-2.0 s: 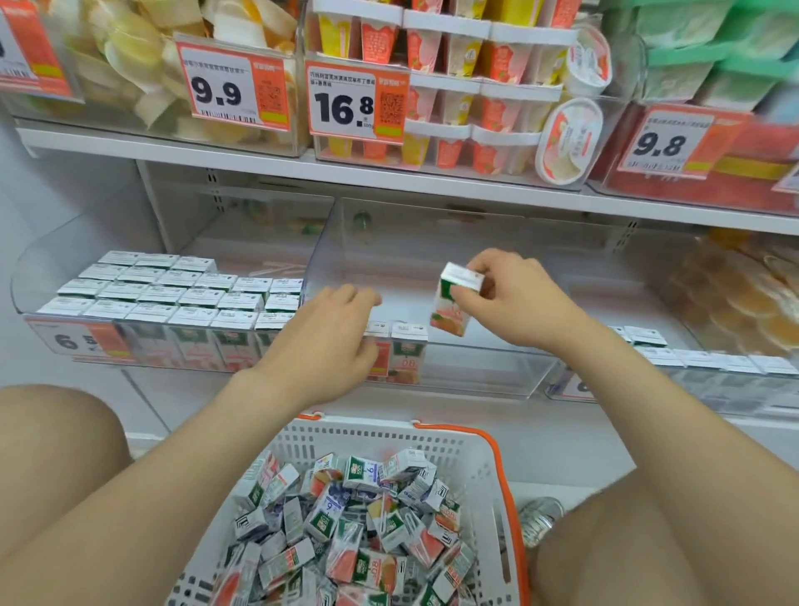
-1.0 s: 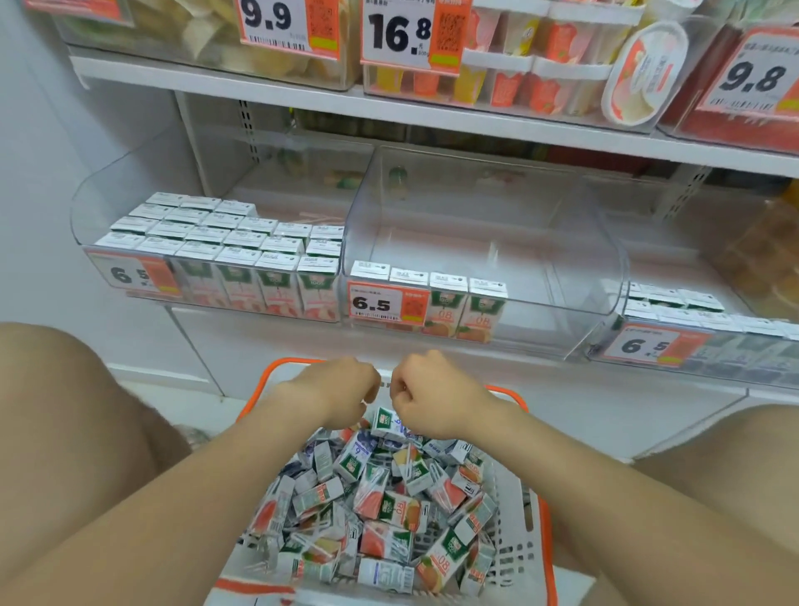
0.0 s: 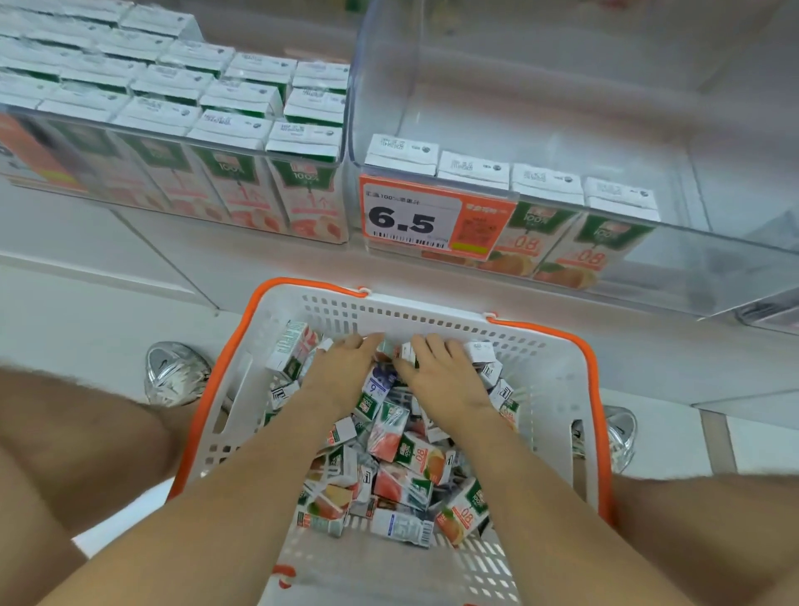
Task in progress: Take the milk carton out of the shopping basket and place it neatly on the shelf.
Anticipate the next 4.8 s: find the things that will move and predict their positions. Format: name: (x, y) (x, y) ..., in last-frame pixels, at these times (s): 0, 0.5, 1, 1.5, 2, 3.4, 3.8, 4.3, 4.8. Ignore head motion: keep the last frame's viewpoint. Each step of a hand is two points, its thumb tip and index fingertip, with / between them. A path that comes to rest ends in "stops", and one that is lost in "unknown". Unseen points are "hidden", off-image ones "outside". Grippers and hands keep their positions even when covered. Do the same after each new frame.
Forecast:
orange juice carton: hidden hidden hidden (434, 370) (631, 443) outside (758, 55) outside (197, 25)
purple grape juice carton: hidden hidden (478, 372) (484, 380) (778, 447) hidden hidden hidden hidden
left hand: (345, 379)/(377, 329) (365, 372)/(382, 332) (384, 361)/(376, 338) (430, 365)/(433, 367) (676, 401)/(666, 423) outside outside (189, 60)/(154, 21) (211, 107)/(189, 102)
right hand: (433, 381)/(407, 358) (435, 381)/(448, 356) (466, 375)/(485, 354) (476, 343)/(492, 317) (783, 319)/(787, 380) outside outside outside (234, 38)/(239, 56)

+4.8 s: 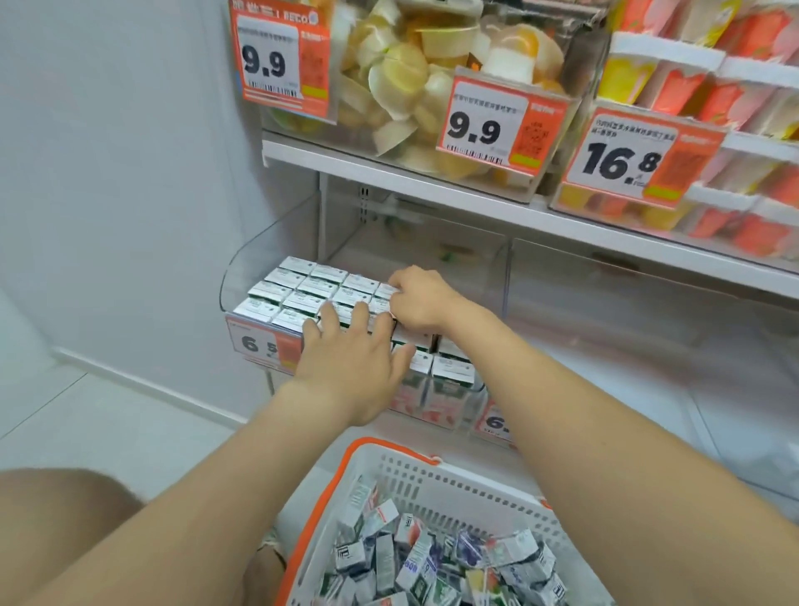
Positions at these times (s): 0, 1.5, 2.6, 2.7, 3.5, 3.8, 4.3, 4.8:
purple grape juice carton: hidden hidden (559, 592) (634, 603) outside outside outside outside
left hand: (404, 348)/(378, 334) (345, 571)/(355, 540) (514, 528)/(516, 533) (546, 538)/(533, 543) outside outside outside outside
right hand: (405, 301)/(403, 308) (437, 588)/(410, 557) (521, 575)/(530, 549) (579, 585)/(596, 554) outside outside outside outside

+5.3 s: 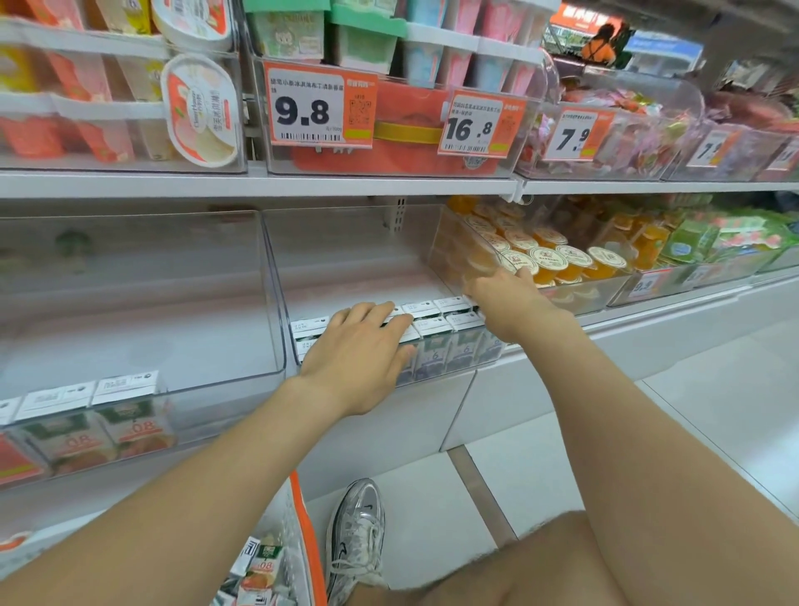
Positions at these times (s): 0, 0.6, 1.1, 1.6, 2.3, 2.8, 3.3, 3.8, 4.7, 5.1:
orange juice carton: hidden hidden hidden (246, 559) (213, 557) (131, 578) (136, 520) (199, 354) (190, 400) (190, 400)
orange juice carton: hidden hidden hidden outside outside outside (17, 584) outside (165, 315) (254, 382)
left hand: (409, 343)/(407, 315) (260, 482)/(251, 479) outside outside outside/(110, 592) outside/(53, 589) outside/(17, 523) outside (114, 387)/(97, 336) (138, 435)/(172, 374)
right hand: (505, 303)/(479, 301) (293, 471)/(271, 484) (258, 588)/(255, 605) outside/(239, 585) (193, 560)/(208, 535) outside/(141, 565) (97, 526)/(104, 488) (180, 364)/(178, 332) (146, 284)/(167, 275) (230, 362)/(225, 343)

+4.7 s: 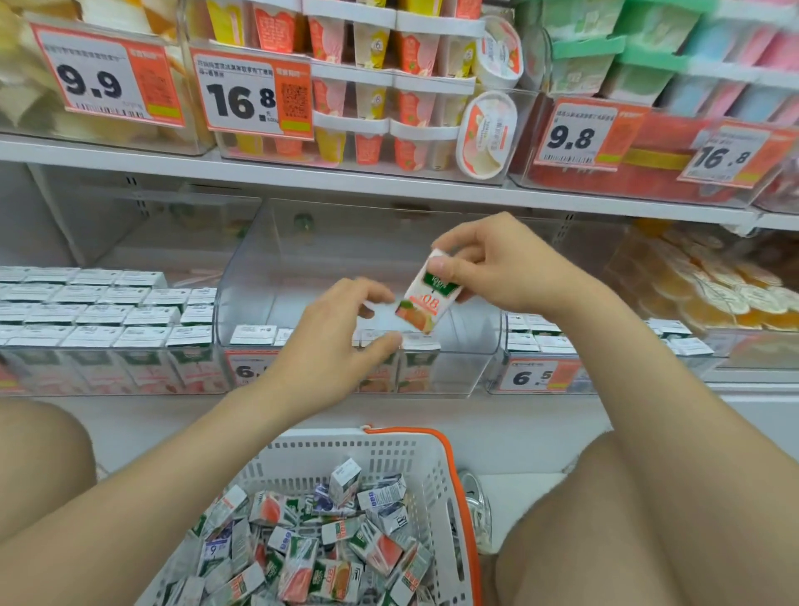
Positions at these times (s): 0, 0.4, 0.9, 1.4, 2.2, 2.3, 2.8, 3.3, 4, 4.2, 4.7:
orange juice carton: (429, 291) (457, 358) stops
pink peach juice carton: (345, 480) (345, 480) (345, 480) (345, 480) (342, 491) (341, 491) (335, 486) (303, 468) (183, 263) (193, 241) (198, 277)
pink peach juice carton: hidden hidden (294, 573) (294, 573) (298, 546) (298, 543) (301, 528) (262, 480) (76, 309) (98, 279) (130, 285)
left hand: (401, 337)/(392, 298) (394, 377)/(421, 337) (366, 409)/(366, 401) (285, 490)/(293, 487) (292, 580)/(311, 539) (309, 566)/(309, 529) (308, 523)/(301, 509) (245, 465)/(257, 461) (79, 303)/(87, 259) (81, 261)/(105, 226) (92, 281)/(101, 231)
right hand: (432, 266)/(435, 261) (448, 337)/(439, 321) (402, 399)/(401, 417) (378, 479)/(369, 488) (375, 494)/(352, 472) (364, 496)/(351, 475) (343, 497)/(350, 497) (306, 499)/(322, 465) (178, 281)/(178, 238) (194, 251)/(193, 224) (206, 269)/(199, 277)

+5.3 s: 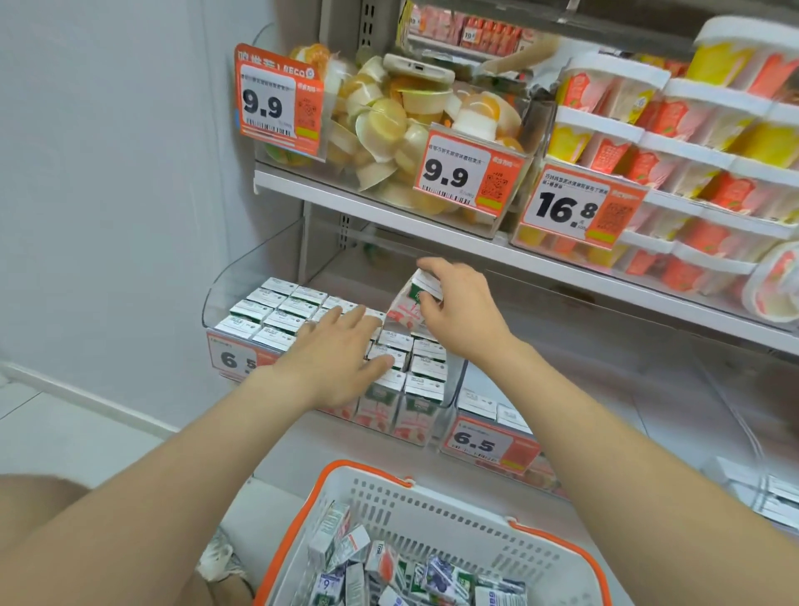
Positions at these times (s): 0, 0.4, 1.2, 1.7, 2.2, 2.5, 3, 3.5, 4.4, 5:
pink peach juice carton: (415, 300) (411, 312) (424, 326) (432, 335) stops
orange juice carton: hidden hidden hidden outside outside outside outside outside (513, 539) (515, 373)
pink peach juice carton: outside outside outside outside outside outside outside outside (467, 538) (450, 413)
left hand: (390, 355)/(374, 322) (393, 362)/(384, 331) (407, 379)/(379, 335) (391, 525)/(388, 510) outside/(328, 594) outside outside outside/(328, 594) (495, 515)/(495, 504) (475, 392)/(466, 376)
right hand: (427, 295)/(422, 260) (430, 304)/(421, 276) (430, 332)/(420, 326) (437, 548)/(422, 545) outside outside outside outside (518, 535)/(495, 498) (509, 376)/(519, 359)

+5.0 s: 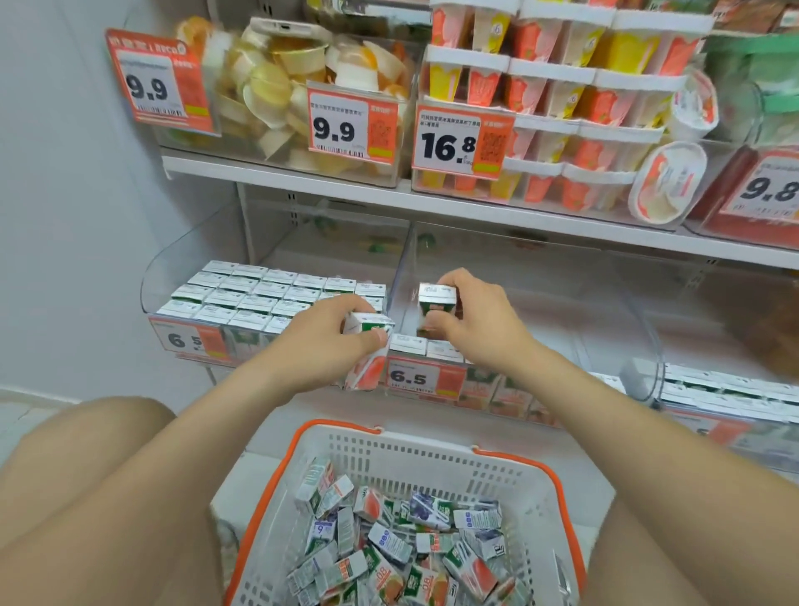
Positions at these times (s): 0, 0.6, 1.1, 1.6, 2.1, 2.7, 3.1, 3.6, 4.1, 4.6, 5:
orange juice carton: (436, 310) (411, 327) stops
pink peach juice carton: (368, 351) (369, 328) (313, 322) (253, 238) (226, 253) (234, 257) stops
pink peach juice carton: (315, 482) (315, 482) (315, 482) (315, 482) (315, 482) (315, 482) hidden hidden hidden (348, 499) (342, 487)
orange juice carton: (341, 572) (341, 572) (341, 572) (341, 572) (341, 572) (341, 572) (341, 572) (341, 572) (341, 555) (386, 491) (382, 515)
left hand: (386, 328)/(381, 317) (377, 302)/(376, 309) (309, 283)/(291, 306) (247, 301)/(232, 299) (259, 307)/(236, 281) (274, 338)/(257, 334) (317, 480)/(305, 482) (295, 493)/(320, 463) (315, 489)/(334, 472) (347, 463)/(341, 479) (360, 446)/(329, 461)
right hand: (430, 313)/(439, 296) (424, 292)/(414, 291) (290, 345)/(322, 293) (250, 250)/(247, 223) (228, 256)/(235, 258) (281, 299)/(268, 301) (366, 453)/(363, 464) (361, 550)/(354, 545) (360, 555)/(349, 534) (390, 479)/(391, 475) (368, 491)/(403, 483)

